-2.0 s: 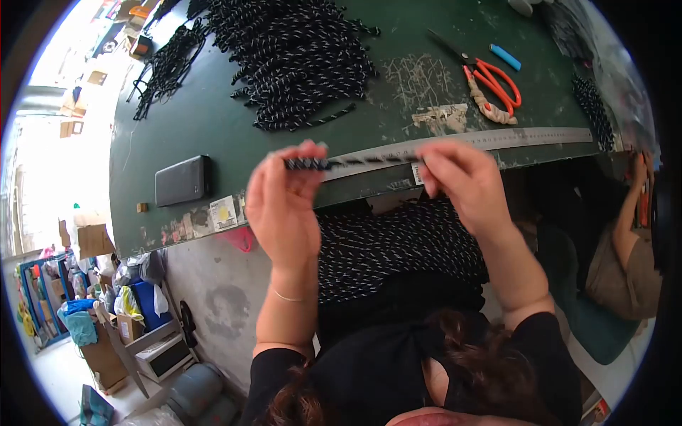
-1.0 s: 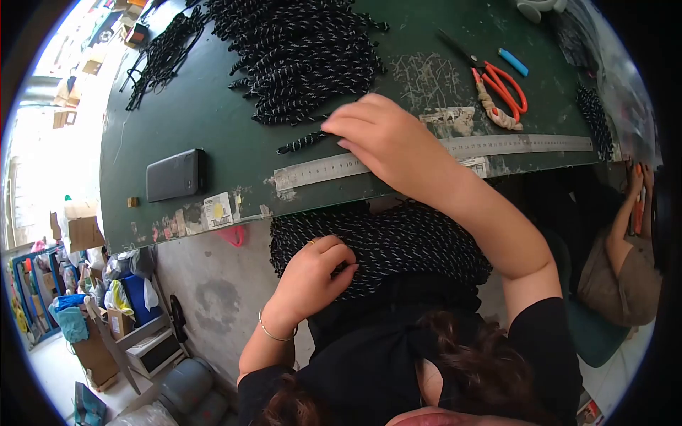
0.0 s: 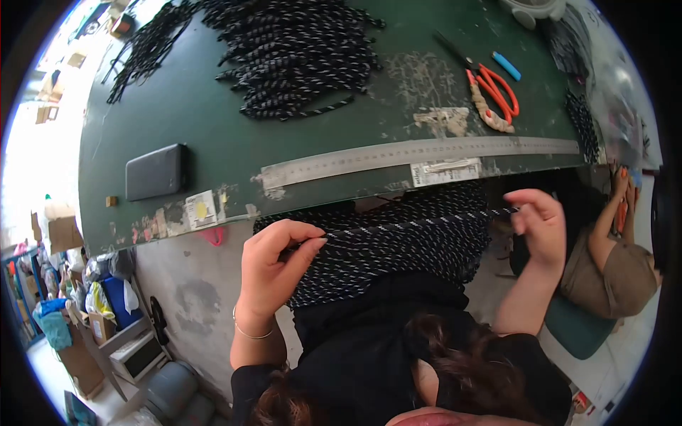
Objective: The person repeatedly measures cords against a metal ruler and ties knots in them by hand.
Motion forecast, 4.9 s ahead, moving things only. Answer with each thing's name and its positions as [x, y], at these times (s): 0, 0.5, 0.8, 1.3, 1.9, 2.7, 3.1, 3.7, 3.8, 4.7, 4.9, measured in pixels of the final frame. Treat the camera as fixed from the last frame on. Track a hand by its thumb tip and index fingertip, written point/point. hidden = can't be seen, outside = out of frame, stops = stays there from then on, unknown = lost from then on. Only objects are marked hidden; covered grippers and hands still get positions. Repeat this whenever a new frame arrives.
black cord with white flecks: [410, 224] [370, 222] [278, 195] [280, 190] [323, 188] [372, 189] [327, 209] [278, 192] [287, 187] [303, 207] [327, 230]
left hand: [320, 240]/[316, 234] [361, 231]/[360, 224] [272, 211]/[256, 203] [274, 195]/[259, 184] [271, 194]/[265, 188] [360, 200]/[360, 185] [318, 220]/[315, 214] [263, 196]/[256, 198] [262, 196]/[256, 198] [273, 221]/[266, 221] [319, 242]/[320, 240]
right hand: [516, 207]/[507, 196] [396, 229]/[382, 211] [306, 208]/[297, 198] [301, 193]/[298, 185] [375, 195]/[374, 185] [388, 196]/[388, 187] [344, 212]/[340, 204] [300, 198]/[301, 192] [316, 192]/[317, 186] [343, 201]/[344, 193] [347, 223]/[342, 222]

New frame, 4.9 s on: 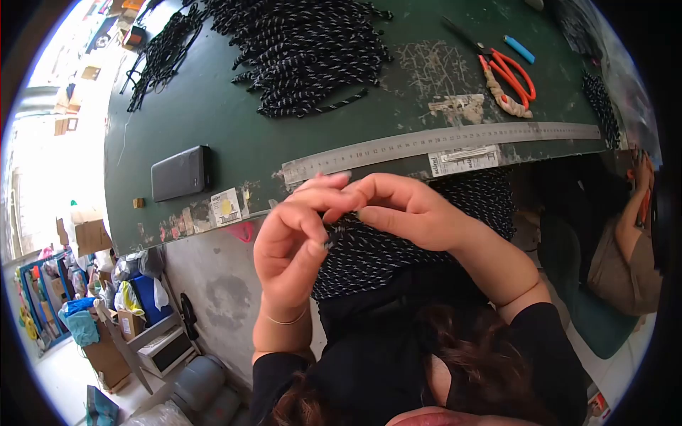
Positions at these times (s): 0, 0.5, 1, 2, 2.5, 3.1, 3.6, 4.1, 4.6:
black cord with white flecks: [341, 222] [376, 208] [377, 205] [391, 217] [416, 262] [415, 228] [412, 210] [406, 201] [412, 203]
left hand: [332, 233]/[333, 232] [334, 194]/[330, 177] [301, 204]/[283, 187] [391, 234]/[387, 231] [413, 281]/[409, 275] [405, 226]/[420, 220] [412, 212]/[422, 210] [407, 216]/[415, 216] [405, 210]/[405, 190]
right hand: [362, 215]/[357, 213] [399, 220]/[398, 213] [401, 227]/[399, 221] [426, 195]/[412, 175] [430, 254]/[414, 253] [418, 212]/[416, 211] [424, 202]/[422, 201] [416, 198]/[416, 192] [432, 217]/[426, 207]

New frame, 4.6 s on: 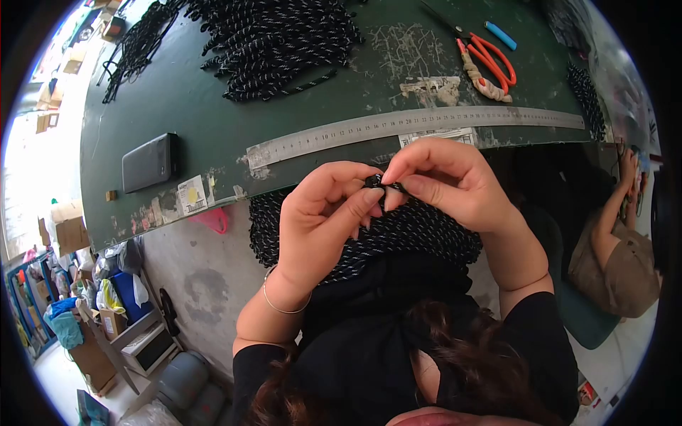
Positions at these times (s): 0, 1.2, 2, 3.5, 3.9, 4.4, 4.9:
black cord with white flecks: [378, 184] [375, 178] [379, 193] [384, 191] [381, 181] [380, 199] [393, 192]
left hand: [371, 191]/[371, 170] [362, 182]/[358, 176] [371, 203]/[366, 197] [363, 202]/[351, 192] [364, 192]/[353, 180] [353, 209]/[366, 214] [366, 202]/[364, 192]
right hand: [399, 198]/[393, 187] [395, 229]/[387, 227] [387, 216]/[392, 203] [384, 211]/[405, 190] [395, 231]/[385, 229] [359, 210]/[358, 204] [399, 242]/[397, 244]

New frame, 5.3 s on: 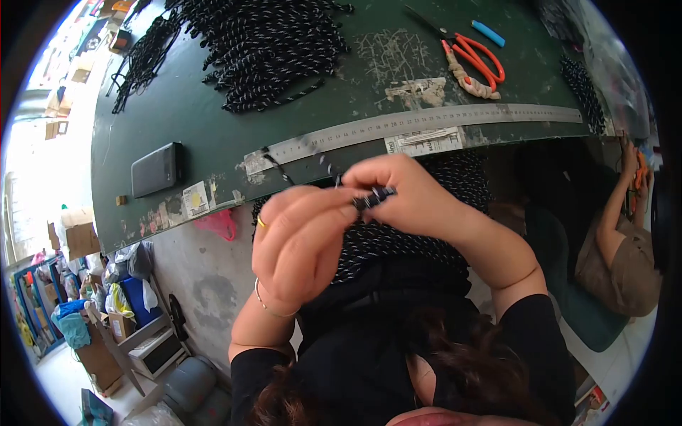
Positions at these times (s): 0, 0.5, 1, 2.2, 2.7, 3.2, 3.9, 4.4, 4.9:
black cord with white flecks: [368, 200] [371, 191] [352, 184] [373, 197] [374, 210] [363, 201] [368, 220] [352, 214] [374, 228]
left hand: [337, 203]/[342, 202] [350, 201]/[347, 190] [333, 199]/[330, 195] [351, 205]/[344, 195] [355, 220]/[360, 225] [368, 212]/[357, 195] [366, 226]/[366, 212] [359, 221]/[355, 208] [376, 238]/[373, 207]
right hand: [345, 203]/[342, 200] [377, 231]/[366, 231] [348, 230]/[344, 224] [375, 224]/[374, 218] [362, 202]/[366, 212] [377, 193]/[374, 183] [386, 216]/[386, 210] [371, 210]/[373, 198] [373, 186]/[369, 177]

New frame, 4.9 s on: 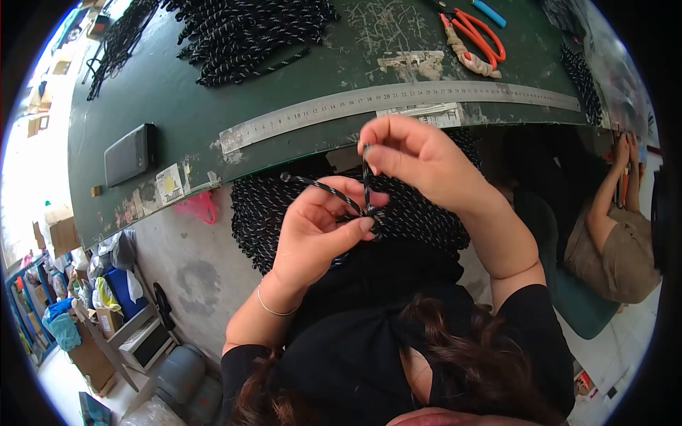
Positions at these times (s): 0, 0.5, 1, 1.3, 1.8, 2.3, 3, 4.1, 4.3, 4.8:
black cord with white flecks: [365, 211] [323, 190] [361, 215] [373, 222] [386, 205] [386, 211] [364, 172] [363, 180] [362, 178] [358, 185]
left hand: [367, 221]/[364, 188] [321, 196]/[302, 162] [238, 228]/[268, 216] [367, 205]/[388, 247] [373, 189]/[394, 223] [382, 185]/[400, 217] [345, 168]/[354, 135] [318, 168]/[321, 160] [301, 168]/[306, 156] [295, 176]/[299, 165]
right hand: [365, 164]/[361, 153] [362, 205]/[356, 184] [404, 189]/[392, 166] [398, 224]/[377, 206] [400, 207]/[395, 191] [412, 194]/[394, 187] [371, 195]/[356, 158] [401, 197]/[384, 178] [432, 189]/[409, 178] [439, 198]/[419, 185]

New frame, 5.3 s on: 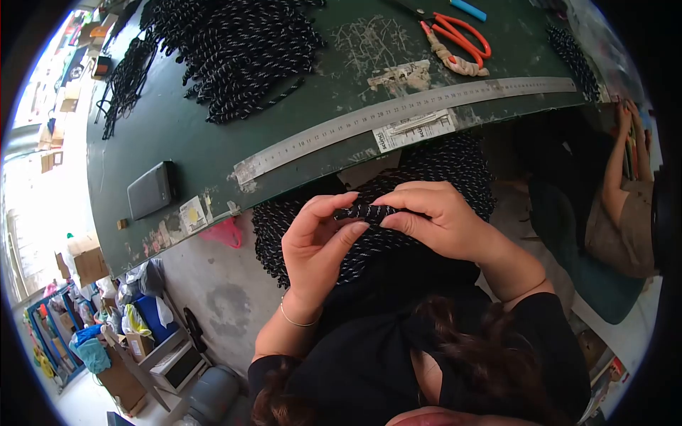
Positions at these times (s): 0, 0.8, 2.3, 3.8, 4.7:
black cord with white flecks: [375, 213] [325, 204] [292, 162] [316, 210] [271, 84]
left hand: [358, 225]/[345, 198] [282, 223]/[285, 211] [264, 189]/[253, 174] [295, 221]/[298, 208] [292, 311]/[291, 293]
right hand: [386, 226]/[377, 205] [378, 198]/[366, 185] [365, 126]/[357, 116] [373, 176]/[365, 183] [328, 44]/[320, 24]

